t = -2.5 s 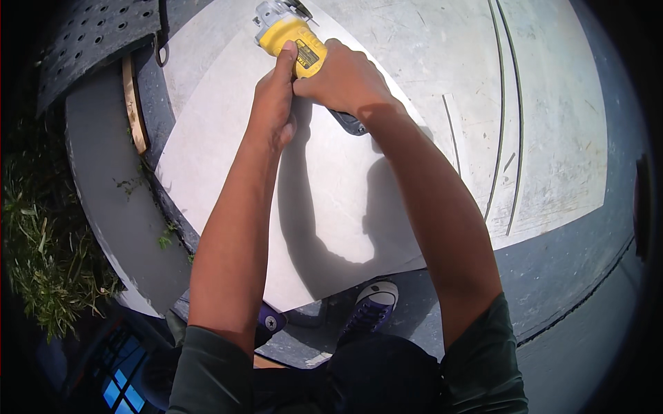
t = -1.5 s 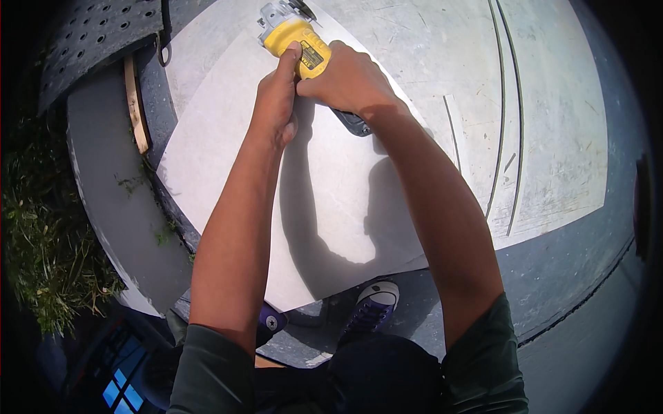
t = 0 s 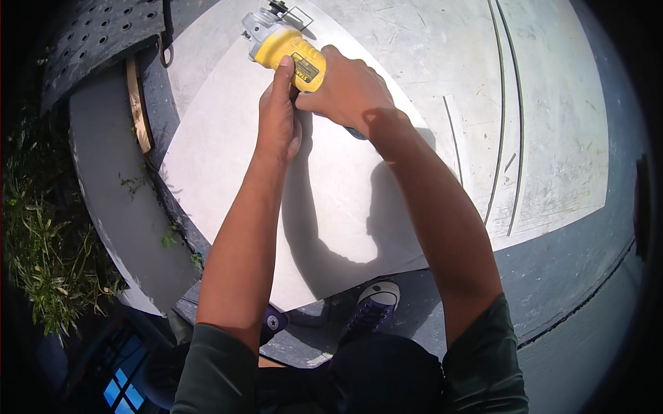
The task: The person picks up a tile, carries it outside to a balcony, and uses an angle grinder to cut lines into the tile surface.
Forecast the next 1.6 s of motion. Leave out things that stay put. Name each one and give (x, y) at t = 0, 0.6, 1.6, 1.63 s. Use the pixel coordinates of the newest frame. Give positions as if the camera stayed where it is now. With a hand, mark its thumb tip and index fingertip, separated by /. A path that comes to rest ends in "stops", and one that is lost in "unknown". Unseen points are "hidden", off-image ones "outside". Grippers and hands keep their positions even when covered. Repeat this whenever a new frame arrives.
yellow angle grinder: (308, 75) (317, 68) (525, 268) (526, 271)
left hand: (284, 59)/(305, 63) (279, 97)/(290, 100) (235, 238)/(242, 245) (234, 237)/(241, 244)
right hand: (309, 103)/(330, 73) (314, 101)/(337, 71) (492, 285)/(502, 274) (491, 286)/(502, 276)

